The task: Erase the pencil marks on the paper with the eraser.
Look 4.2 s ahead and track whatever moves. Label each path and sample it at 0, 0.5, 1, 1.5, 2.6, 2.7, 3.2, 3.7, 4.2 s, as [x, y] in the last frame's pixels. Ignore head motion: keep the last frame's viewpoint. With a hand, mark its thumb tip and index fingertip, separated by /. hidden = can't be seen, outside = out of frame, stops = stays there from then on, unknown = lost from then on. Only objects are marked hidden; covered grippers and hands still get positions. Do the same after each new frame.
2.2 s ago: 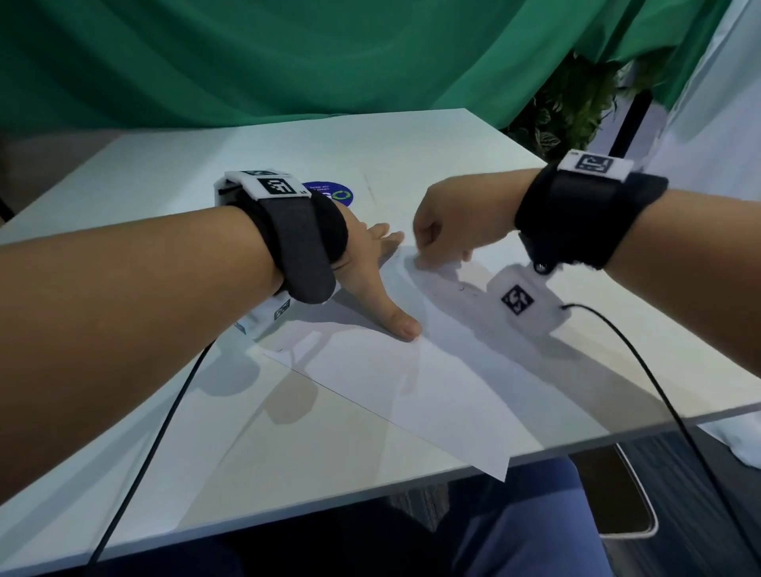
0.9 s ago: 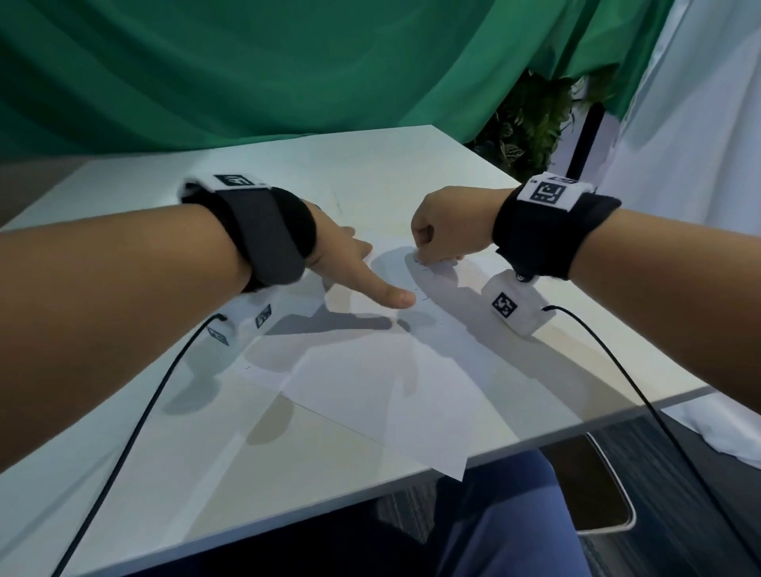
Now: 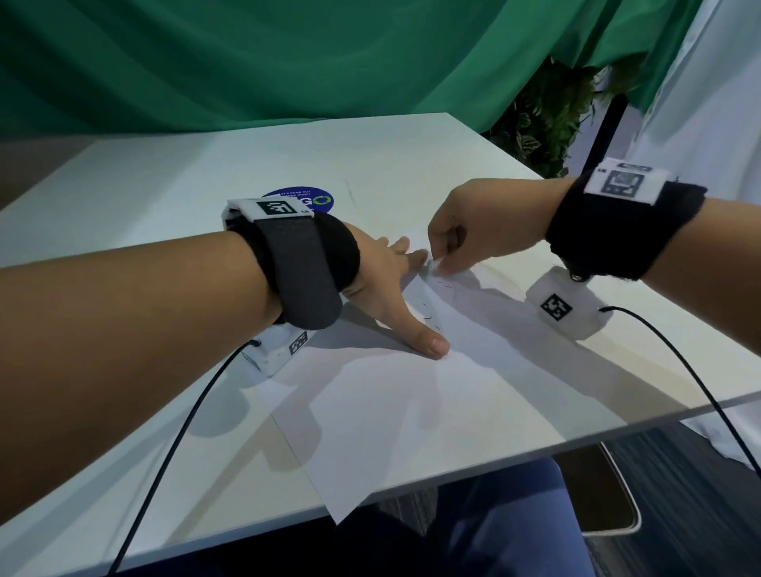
small white eraser: [433, 267] [436, 295] [452, 273] [447, 297] [443, 267] [438, 254] [430, 315] [419, 306] [472, 300]
left hand: [445, 347]/[426, 248] [447, 349]/[428, 250] [450, 350]/[427, 247] [450, 350]/[427, 247] [447, 351]/[426, 245] [446, 352]/[429, 246] [450, 355]/[436, 277] [447, 349]/[443, 289] [459, 301]/[457, 276]
right hand: [434, 272]/[445, 267] [440, 297]/[454, 290] [453, 278]/[469, 273] [451, 299]/[463, 293] [448, 275]/[460, 267] [441, 259]/[455, 253] [433, 310]/[449, 299] [416, 308]/[433, 302] [469, 297]/[488, 300]

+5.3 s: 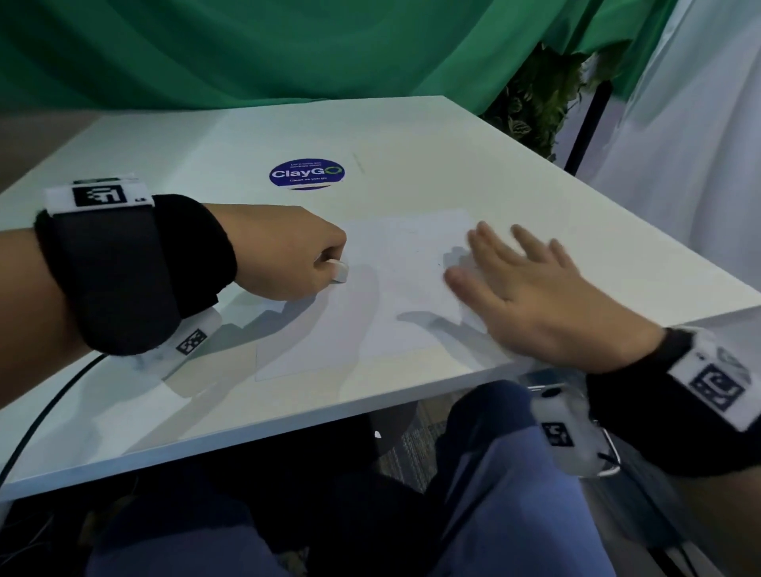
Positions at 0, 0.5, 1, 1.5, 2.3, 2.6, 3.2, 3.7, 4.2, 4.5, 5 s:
small white eraser: [339, 271] [344, 267] [351, 238] [354, 246] [349, 255] [351, 251] [345, 239] [348, 241] stops
left hand: [346, 265]/[316, 272] [348, 266]/[318, 273] [363, 234]/[341, 253] [355, 240]/[337, 257] [351, 248]/[334, 265] [348, 241]/[335, 259] [345, 233]/[329, 252] [346, 234]/[330, 253] [351, 233]/[334, 252] [354, 238]/[336, 256] [345, 236]/[330, 254]
right hand: [452, 269]/[466, 230] [448, 270]/[470, 237] [324, 313]/[351, 257] [365, 278]/[400, 237] [384, 306]/[403, 257] [440, 322]/[445, 260] [524, 267]/[524, 237] [520, 284]/[515, 253] [550, 332]/[520, 268] [554, 273]/[526, 234] [489, 248]/[501, 227]

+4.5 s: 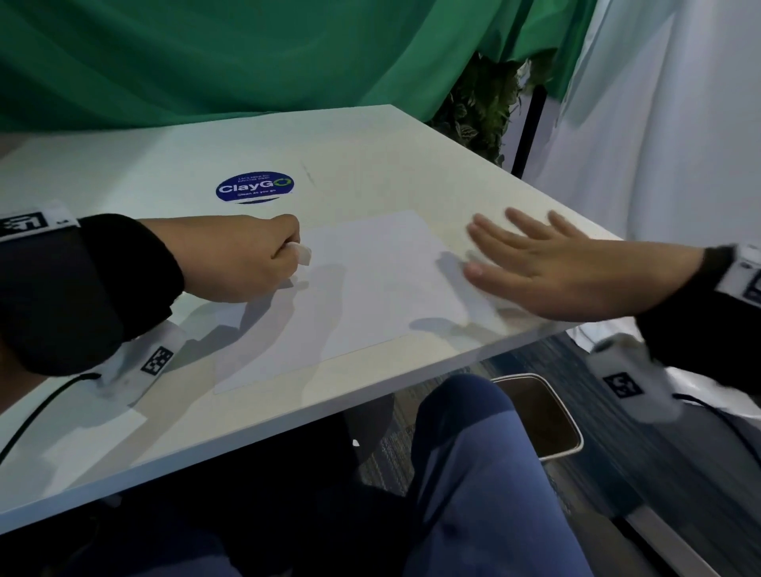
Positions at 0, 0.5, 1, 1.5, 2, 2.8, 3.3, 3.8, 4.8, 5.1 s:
small white eraser: [301, 253] [298, 255] [297, 254] [300, 249] [307, 209] [385, 255] [395, 295] [404, 259] [424, 275] [432, 249]
left hand: [300, 247]/[283, 266] [291, 245]/[278, 265] [295, 245]/[279, 264] [301, 238]/[284, 261] [312, 209]/[301, 225] [374, 321]/[374, 250] [398, 314]/[386, 252] [405, 308]/[384, 253] [405, 306]/[382, 245] [388, 261]/[383, 223]
right hand: [480, 264]/[465, 231] [431, 247]/[446, 226] [374, 245]/[388, 224] [391, 244]/[415, 215] [309, 216]/[325, 216] [390, 254]/[400, 246] [402, 286]/[412, 282] [404, 263]/[416, 258] [428, 279]/[444, 274] [434, 245]/[456, 245]

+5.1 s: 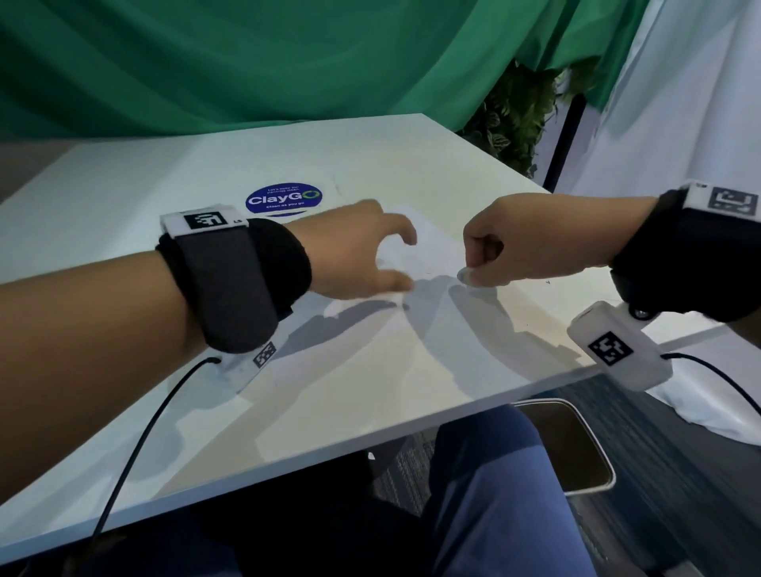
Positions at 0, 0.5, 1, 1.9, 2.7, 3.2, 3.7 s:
white paper sheet: [380, 288] [380, 288] [380, 288] [380, 288] [380, 288] [368, 246] [385, 181]
small white eraser: [464, 276] [446, 257] [363, 231] [316, 301] [315, 301] [324, 261] [357, 205]
left hand: [416, 288]/[412, 245] [416, 214]/[398, 230] [371, 224]/[348, 228] [329, 294]/[300, 297] [328, 296]/[297, 299] [333, 260]/[308, 263] [361, 206]/[342, 205]
right hand: [466, 272]/[490, 274] [444, 254]/[470, 255] [381, 259]/[384, 232] [363, 347]/[378, 287] [493, 304]/[500, 262] [426, 292]/[426, 261] [422, 217]/[437, 212]

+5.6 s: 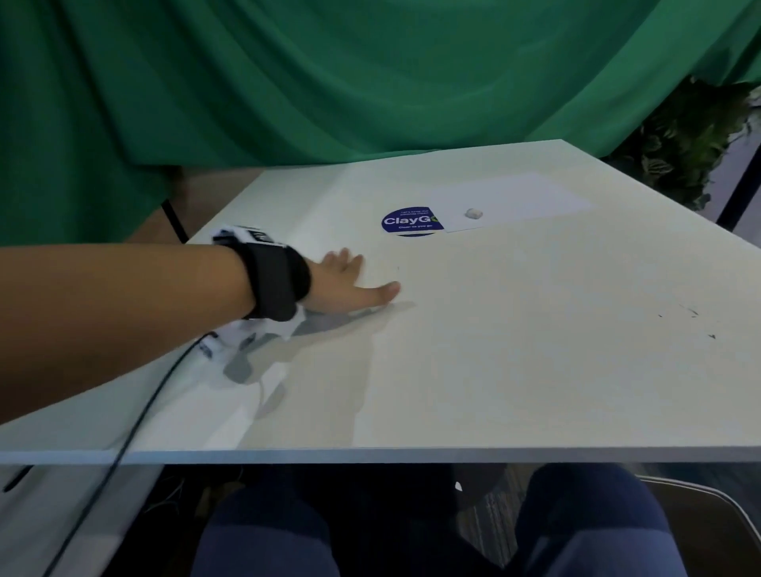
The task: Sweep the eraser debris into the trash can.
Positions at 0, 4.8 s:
dark eraser debris: [694, 319] [740, 341]
left hand: [397, 292]/[352, 262] outside/[699, 264]

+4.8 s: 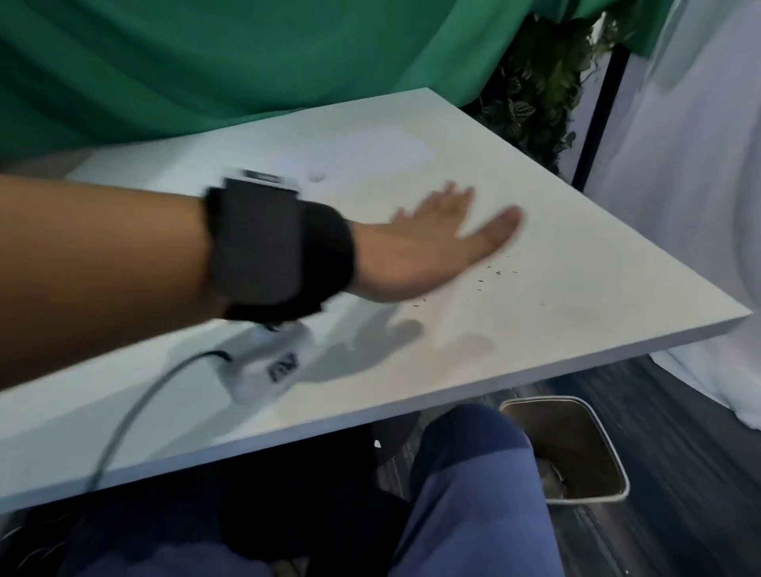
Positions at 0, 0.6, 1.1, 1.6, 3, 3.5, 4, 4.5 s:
beige trash can: [566, 450] [566, 450] [566, 450] [535, 437] [573, 436] [577, 434] [579, 443] [566, 441]
dark eraser debris: [490, 276] hidden hidden [445, 295] hidden [605, 331] [613, 343] [560, 345]
left hand: [541, 222]/[475, 203] [545, 269]/[498, 211] [615, 311]/[578, 239] [593, 308]/[598, 229] [700, 351]/[640, 271] [622, 352]/[573, 275] [655, 382]/[592, 283] [596, 375]/[555, 273]

